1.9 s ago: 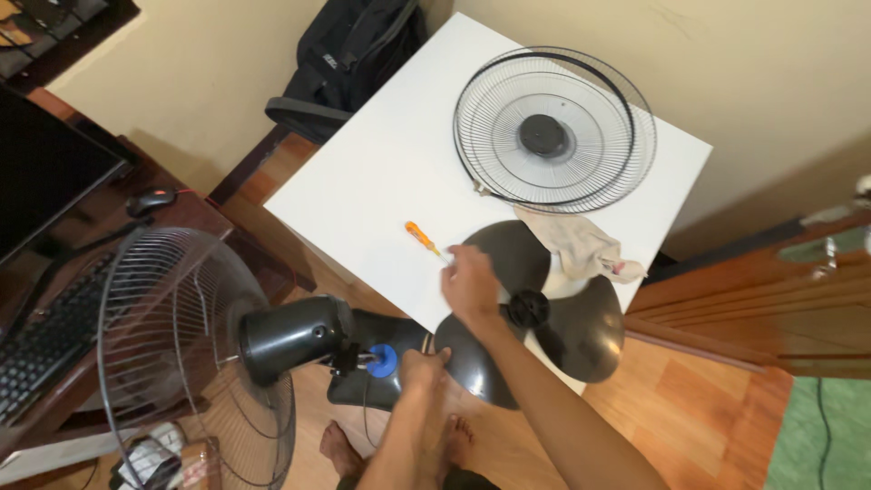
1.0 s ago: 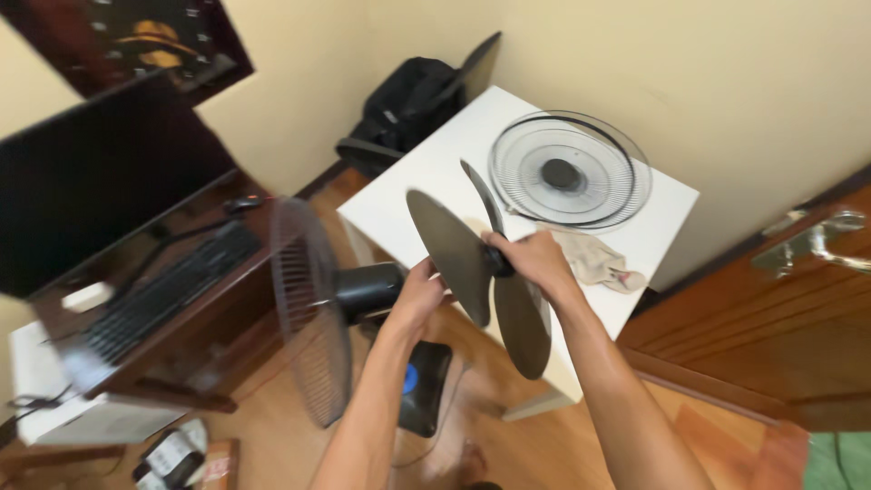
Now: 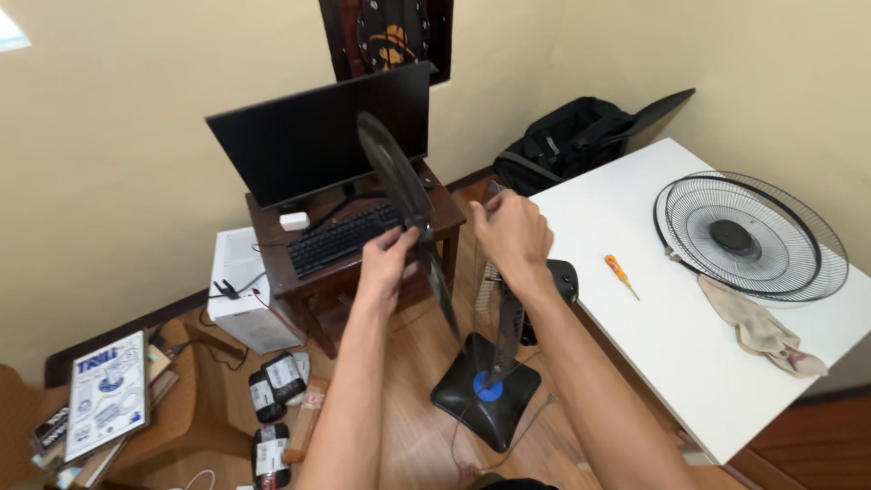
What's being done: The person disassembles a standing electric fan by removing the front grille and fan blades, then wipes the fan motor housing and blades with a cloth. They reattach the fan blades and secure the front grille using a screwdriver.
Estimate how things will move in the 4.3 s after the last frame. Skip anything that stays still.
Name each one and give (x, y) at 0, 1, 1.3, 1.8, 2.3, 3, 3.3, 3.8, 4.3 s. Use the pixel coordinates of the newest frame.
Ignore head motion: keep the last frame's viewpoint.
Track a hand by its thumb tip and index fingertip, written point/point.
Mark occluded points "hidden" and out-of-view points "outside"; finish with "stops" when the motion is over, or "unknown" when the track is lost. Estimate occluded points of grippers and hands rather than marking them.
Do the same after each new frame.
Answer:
black three-blade fan propeller: (421, 230) (468, 294) (474, 289) (459, 285) (463, 284) (485, 288) (485, 282) stops
black standing fan with rear grille: (538, 289) (480, 255) (482, 258) (483, 253) (481, 254) (489, 258) (490, 250) (514, 257) (514, 257)
left hand: (413, 230)/(406, 225) (467, 292)/(474, 285) (472, 291)/(480, 279) (460, 288)/(465, 284) (460, 286)/(468, 280) (477, 291)/(480, 281) (474, 292)/(478, 283) (445, 273)/(454, 293) (458, 294)/(458, 274)
right hand: (470, 209)/(489, 219) (481, 225)/(505, 224) (486, 226)/(508, 227) (487, 224)/(509, 227) (483, 226)/(504, 227) (475, 235)/(494, 235) (474, 225)/(496, 232) (437, 273)/(463, 272) (473, 279)/(506, 274)

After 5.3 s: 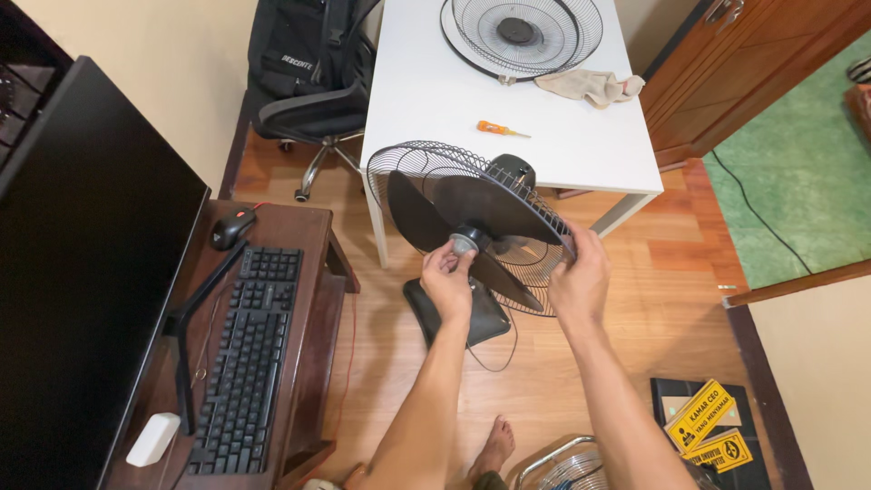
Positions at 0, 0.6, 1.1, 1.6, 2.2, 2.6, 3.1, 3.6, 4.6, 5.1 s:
left hand: (472, 251)/(455, 242) (469, 253)/(452, 243) (450, 248)/(418, 249) (458, 255)/(429, 251) (470, 260)/(429, 238) (473, 253)/(428, 232) (464, 254)/(434, 241) (469, 256)/(440, 243) (474, 256)/(443, 242) (468, 266)/(442, 249)
right hand: (573, 256)/(562, 219) (573, 255)/(561, 217) (574, 253)/(565, 215) (573, 245)/(568, 213) (506, 280)/(509, 258) (521, 275)/(512, 259) (509, 269)/(515, 260) (543, 249)/(575, 219) (552, 238)/(572, 216) (550, 236)/(570, 215)

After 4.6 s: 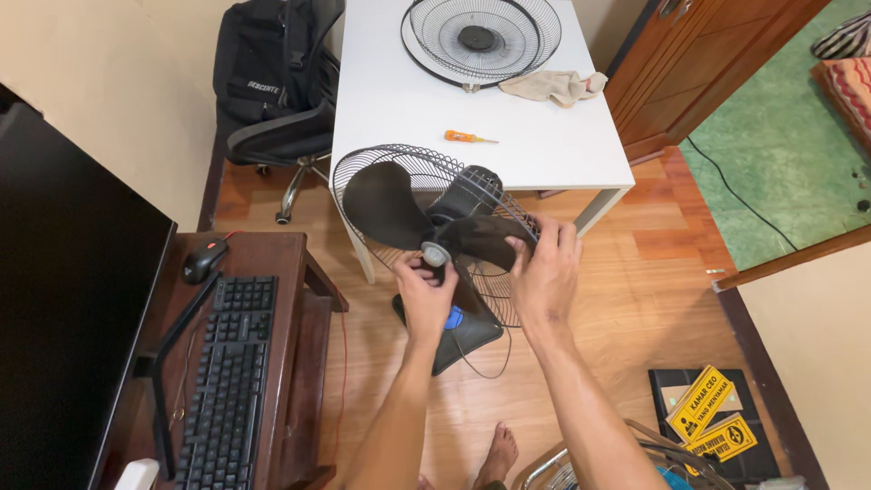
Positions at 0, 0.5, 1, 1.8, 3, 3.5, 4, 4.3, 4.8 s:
left hand: (448, 264)/(416, 253) (445, 274)/(418, 260) (439, 260)/(425, 264) (416, 239)/(438, 265) (441, 257)/(431, 265) (437, 247)/(428, 261) (444, 250)/(428, 257) (428, 238)/(437, 259) (417, 240)/(437, 268)

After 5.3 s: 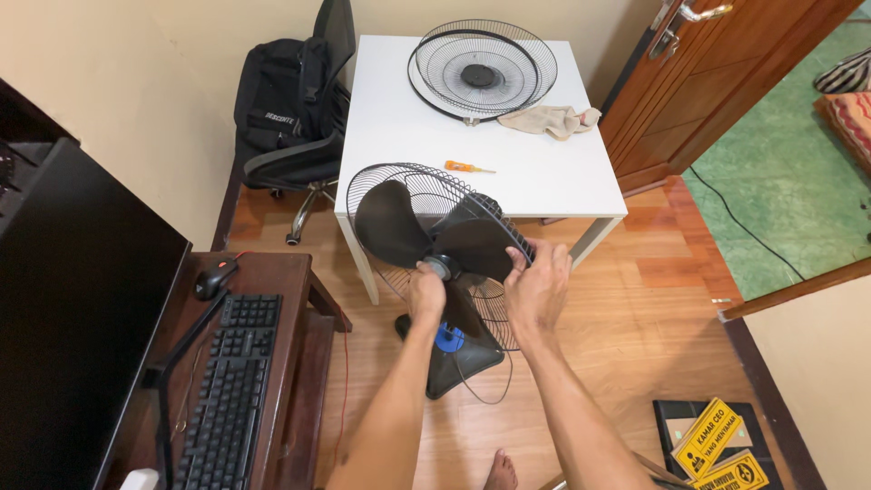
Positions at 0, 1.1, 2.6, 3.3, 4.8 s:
black three-blade fan propeller: (441, 261) (438, 261) (443, 262) (414, 272) (414, 272)
black standing fan with rear grille: (472, 215) (470, 215) (472, 217) (440, 250) (440, 250)
beige cloth: (550, 121) (550, 121) (550, 121) (550, 121) (550, 152)
left hand: (418, 258)/(430, 277) (426, 264)/(435, 279) (434, 272)/(435, 282) (596, 195)/(581, 194) (513, 172)/(511, 174)
right hand: (512, 248)/(528, 244) (510, 245)/(527, 243) (513, 248)/(529, 248) (566, 218)/(551, 199) (504, 154)/(502, 146)

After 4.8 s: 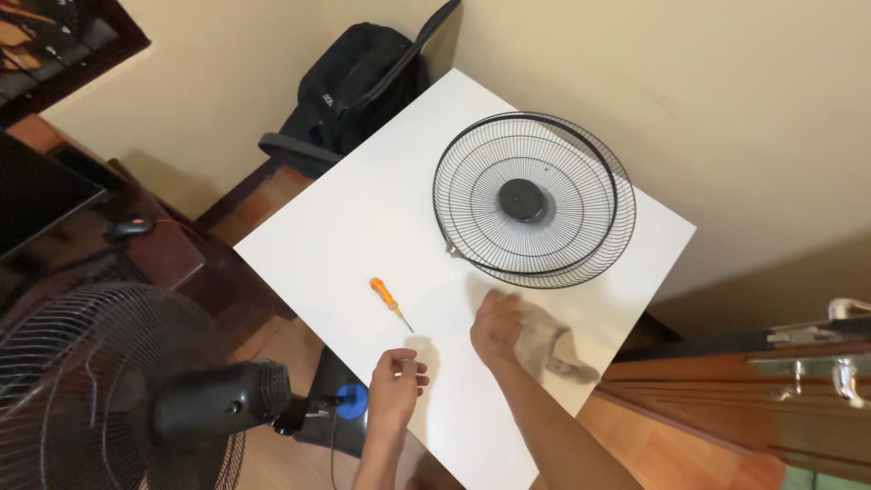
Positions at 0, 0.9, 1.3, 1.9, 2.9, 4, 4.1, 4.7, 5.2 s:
beige cloth: (542, 340) (380, 243) stops
round wire front grille: (535, 201) (528, 201) (529, 232) (517, 259) (454, 183) (528, 248) (540, 256) stops
thin black grille rim ring: (525, 195) (525, 195) (524, 211) (521, 243) (521, 243) (518, 242) (519, 239) (512, 232) (512, 232)
black round grille center cap: (520, 199) (520, 199) (520, 222) (503, 253) (634, 213) (539, 249) (539, 249) (526, 254) (527, 249)
left hand: (410, 360)/(416, 356) (463, 272)/(454, 275) (454, 283)/(447, 268) (426, 311)/(424, 296) (405, 270)/(388, 259) (438, 304)/(434, 290) (444, 309)/(441, 294) stops
right hand: (484, 303)/(494, 292) (480, 281)/(489, 276) (519, 246)/(528, 230) (515, 244)/(516, 237) (647, 226)/(651, 226) (632, 204)/(628, 204) (589, 211)/(588, 210) (528, 257)/(525, 254) (552, 217)/(552, 218)

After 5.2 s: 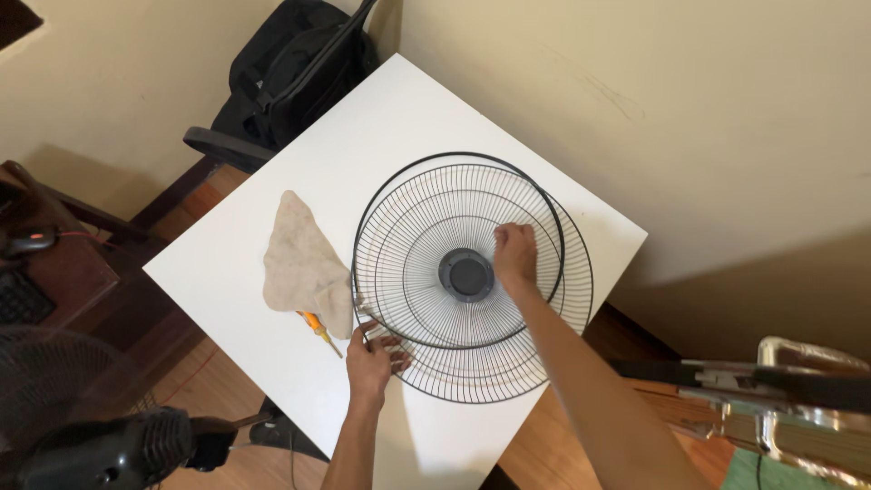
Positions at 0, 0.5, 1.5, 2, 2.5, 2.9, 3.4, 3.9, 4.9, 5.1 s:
round wire front grille: (472, 282) (470, 281) (468, 269) (471, 264) stops
black round grille center cap: (467, 275) (467, 275) (467, 275) (470, 260) stops
left hand: (377, 339)/(378, 324) (376, 340)/(378, 326) (385, 332)/(363, 322) (476, 278)/(475, 265) (467, 263)/(465, 262) (465, 259)/(465, 272) (465, 258)/(464, 270) (466, 260)/(467, 269) (467, 255)/(465, 269) (451, 252)/(462, 242)
right hand: (497, 234)/(498, 233) (494, 234)/(495, 231) (569, 251)/(584, 243) (580, 247)/(575, 248) (578, 251)/(572, 250) (579, 258)/(573, 256) (577, 258)/(571, 255) (577, 263)/(571, 260) (573, 262)/(601, 261) (542, 254)/(548, 247)

